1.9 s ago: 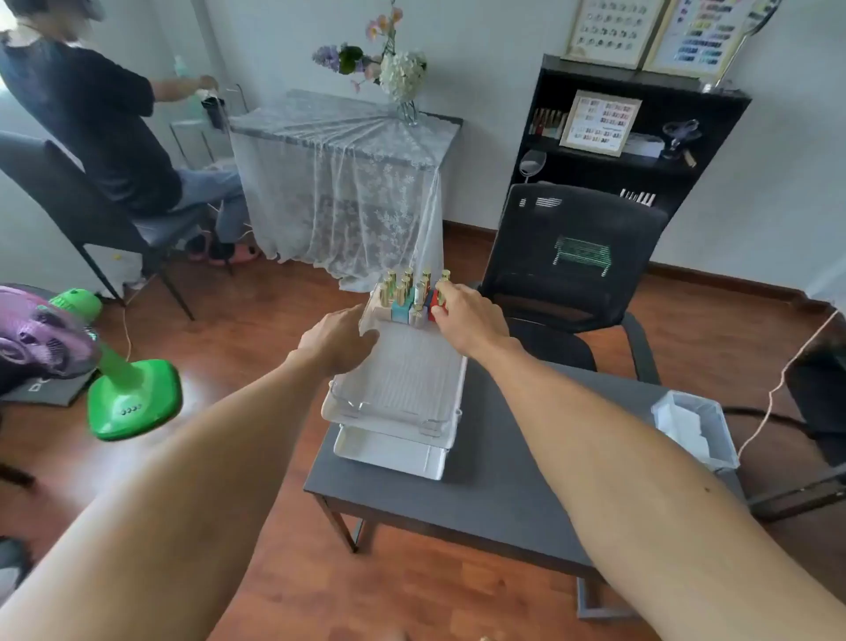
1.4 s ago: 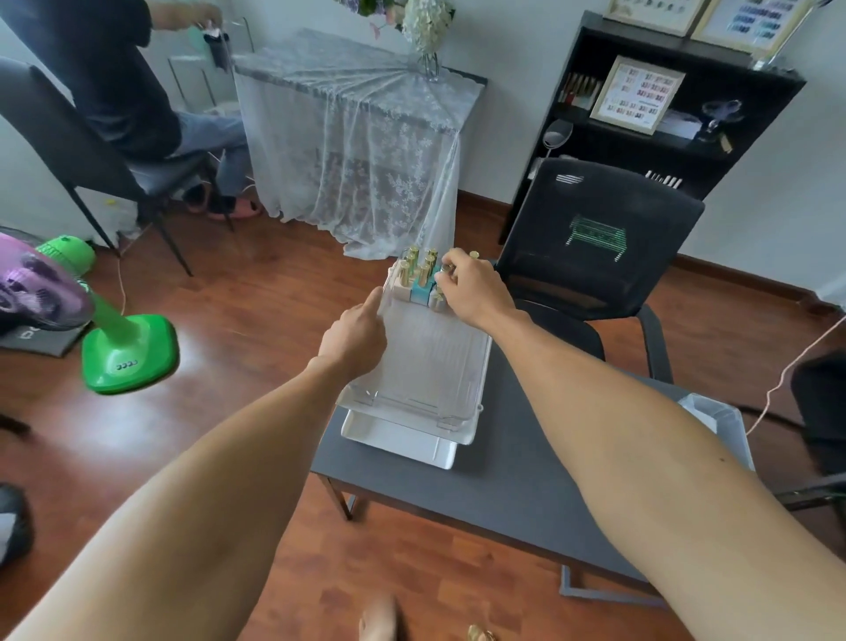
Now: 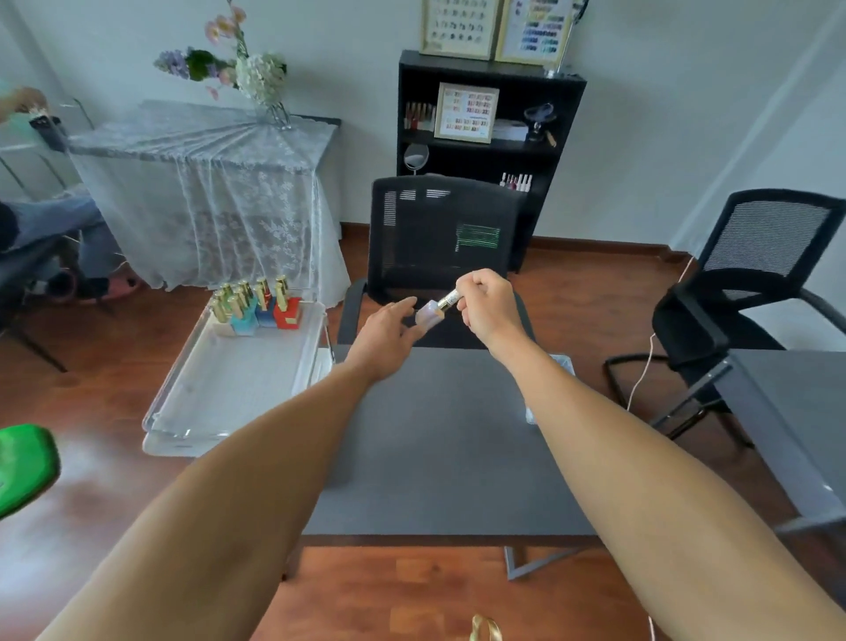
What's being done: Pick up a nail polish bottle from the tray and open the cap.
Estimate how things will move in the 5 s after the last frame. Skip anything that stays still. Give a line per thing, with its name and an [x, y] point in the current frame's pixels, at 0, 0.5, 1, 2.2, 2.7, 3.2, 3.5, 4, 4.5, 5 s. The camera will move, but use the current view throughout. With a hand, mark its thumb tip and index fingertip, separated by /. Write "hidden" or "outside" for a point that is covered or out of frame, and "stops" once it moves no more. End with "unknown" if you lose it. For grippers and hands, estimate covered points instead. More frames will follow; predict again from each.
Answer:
pale lilac nail polish bottle: [428, 315] [442, 317] [430, 314] [412, 309] [410, 310] [411, 310] [409, 306] [414, 302] [421, 302] [414, 307]
gold nail polish cap with brush: [449, 299] [464, 305] [454, 304] [437, 298] [439, 290] [446, 283] [451, 272] [453, 272] [456, 274] [474, 267]
left hand: [431, 320]/[416, 298] [448, 324]/[447, 322] [437, 319]/[436, 319] [418, 316]/[418, 311] [415, 319]/[413, 308] [415, 319]/[412, 306] [414, 317]/[411, 303] [419, 313]/[417, 298] [425, 313]/[423, 298] [418, 320]/[414, 303]
right hand: [464, 286]/[456, 291] [469, 291]/[472, 303] [461, 285]/[468, 305] [439, 281]/[442, 286] [449, 286]/[445, 289] [451, 272]/[450, 280] [456, 253]/[461, 279] [455, 243]/[462, 279] [457, 246]/[465, 282] [484, 254]/[480, 271]

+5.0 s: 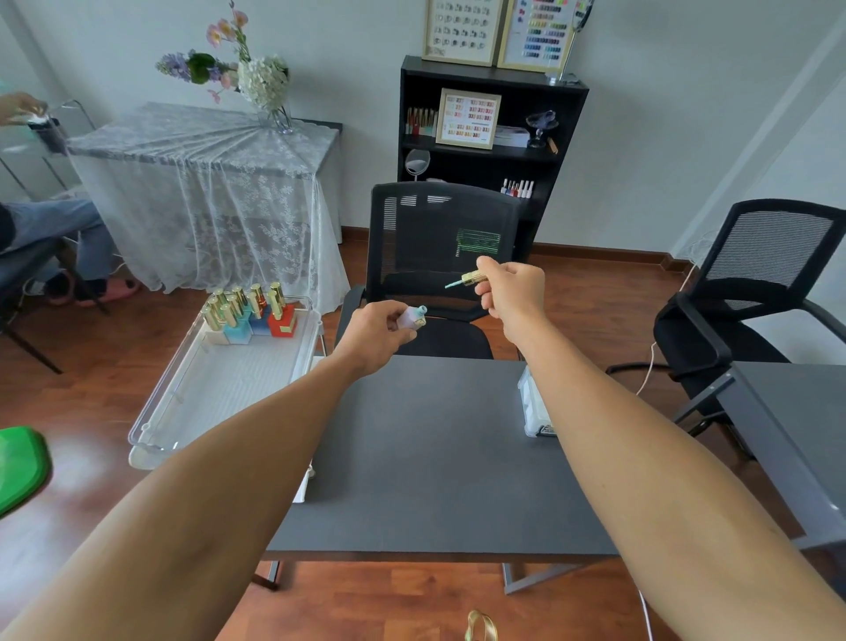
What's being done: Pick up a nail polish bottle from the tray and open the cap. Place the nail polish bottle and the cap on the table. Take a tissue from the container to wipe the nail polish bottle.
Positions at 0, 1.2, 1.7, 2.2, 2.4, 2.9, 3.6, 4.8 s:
pale lilac nail polish bottle: [410, 317] [423, 405] [430, 401] [436, 403] [439, 410] [445, 412] [445, 418] [446, 387]
gold nail polish cap with brush: [472, 278] [461, 408] stops
left hand: [414, 331]/[411, 313] [426, 410]/[424, 404] [433, 408]/[432, 400] [438, 412]/[438, 402] [441, 419]/[440, 409] [450, 420]/[447, 412] [450, 425]/[448, 416] [450, 398]/[446, 388]
right hand: [482, 265]/[478, 282] [464, 413]/[462, 412] [493, 407]/[489, 398] [553, 403]/[541, 400] [556, 407]/[552, 402] [558, 406]/[549, 409] [549, 399]/[546, 406] [525, 360]/[525, 353]

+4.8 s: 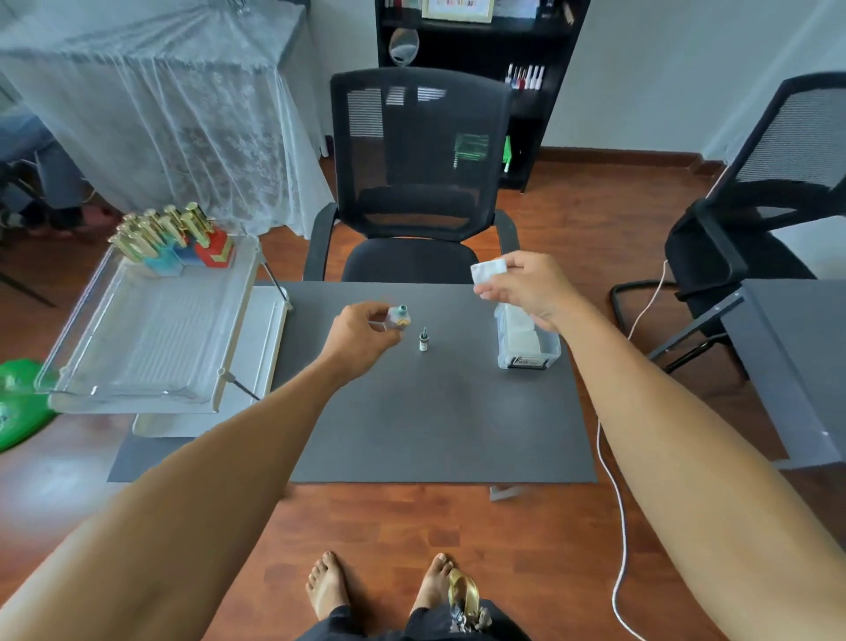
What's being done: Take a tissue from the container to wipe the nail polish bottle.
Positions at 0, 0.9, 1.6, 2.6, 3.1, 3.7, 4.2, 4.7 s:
pale lilac nail polish bottle: [397, 319] [348, 250] [354, 228] [366, 222] [372, 214] [373, 223] stops
small white square tissue: [488, 272] [361, 229] [369, 205] [383, 203] [390, 197] [396, 210] [397, 216] [384, 194]
left hand: [400, 331]/[398, 319] [362, 256]/[343, 259] [364, 219]/[358, 223] [376, 212]/[374, 227] [377, 209]/[373, 213] [386, 230]/[378, 221] [381, 239]/[366, 224] [382, 237]/[364, 222]
right hand: [488, 286]/[491, 278] [375, 233]/[364, 235] [386, 209]/[375, 216] [397, 203]/[391, 211] [405, 195]/[396, 199] [409, 214]/[401, 233] [417, 225]/[405, 235] [402, 211]/[388, 213]

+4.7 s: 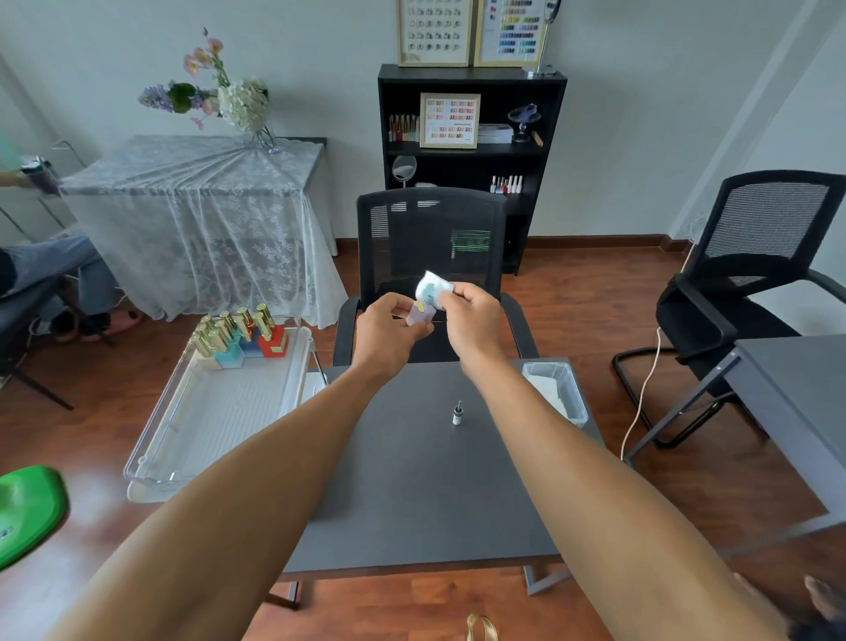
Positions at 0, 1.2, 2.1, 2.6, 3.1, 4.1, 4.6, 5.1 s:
pale lilac nail polish bottle: [420, 313] [409, 310] [403, 311] [402, 314] [400, 309] [395, 312] [384, 325] [387, 340]
small white square tissue: [432, 289] [444, 285] [411, 285] [416, 293] [432, 285] [404, 289] [418, 298] [431, 328]
left hand: [432, 323]/[417, 312] [420, 328]/[412, 313] [412, 319]/[409, 307] [418, 323]/[406, 312] [412, 316]/[404, 306] [411, 318]/[400, 316] [405, 336]/[381, 328] [401, 346]/[385, 340]
right hand: [448, 301]/[436, 304] [461, 297]/[449, 291] [427, 288]/[417, 286] [424, 303]/[418, 307] [443, 292]/[437, 292] [423, 304]/[425, 315] [438, 310]/[430, 315] [446, 331]/[443, 326]

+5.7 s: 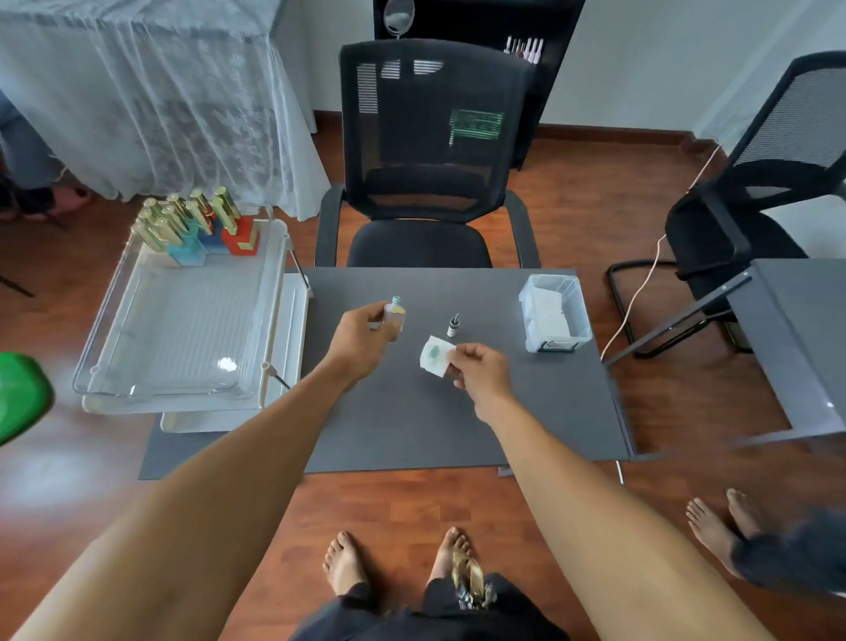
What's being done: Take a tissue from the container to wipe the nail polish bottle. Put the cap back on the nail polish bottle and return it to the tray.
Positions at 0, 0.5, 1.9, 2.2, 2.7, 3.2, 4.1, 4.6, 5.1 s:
pale lilac nail polish bottle: [394, 316] [400, 326] [374, 252] [373, 247] [374, 247] [379, 245] [375, 253] [369, 251] [368, 250]
gold nail polish cap with brush: [453, 326] [453, 326] [433, 207] [421, 211] [414, 218] [407, 231] [406, 236] [396, 241] [394, 240]
small white square tissue: [436, 355] [438, 375] stops
left hand: [399, 312]/[395, 331] [406, 324]/[408, 334] [385, 256]/[381, 246] [387, 248]/[385, 242] [387, 250]/[386, 239] [392, 250]/[396, 244] [387, 259]/[392, 247] [381, 255]/[389, 252] [378, 258]/[384, 245]
right hand: [453, 360]/[451, 357] [463, 353]/[471, 339] [447, 198]/[442, 201] [435, 201]/[430, 204] [429, 205]/[423, 208] [418, 210]/[427, 235] [430, 226]/[430, 235] [413, 224]/[419, 233] [407, 230]/[414, 242]

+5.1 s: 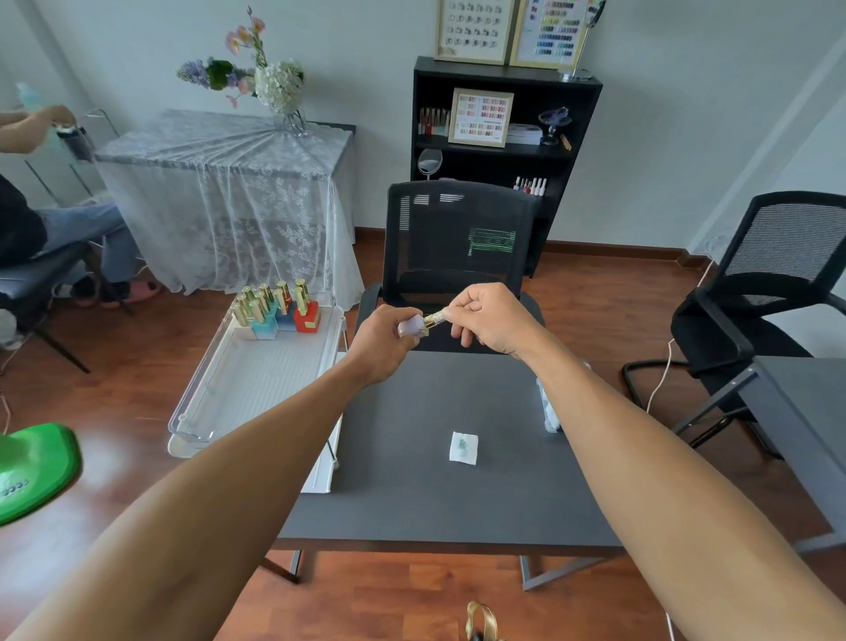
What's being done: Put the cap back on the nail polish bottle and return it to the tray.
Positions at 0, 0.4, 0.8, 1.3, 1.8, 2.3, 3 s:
pale lilac nail polish bottle: [412, 326] [409, 326] [400, 319] [314, 319] [277, 324] [272, 327] [268, 329]
gold nail polish cap with brush: [435, 319] [432, 315] [420, 304] [331, 304] [287, 315] [277, 315] [269, 307]
left hand: [420, 333]/[425, 324] [417, 329]/[418, 318] [389, 321]/[385, 308] [253, 338]/[244, 320] [213, 351]/[216, 328] [200, 360]/[214, 326] [200, 359]/[213, 324]
right hand: [446, 311]/[451, 321] [445, 301]/[445, 314] [435, 291]/[428, 297] [346, 291]/[340, 298] [293, 303]/[294, 308] [278, 306]/[282, 313] [264, 292]/[280, 293]

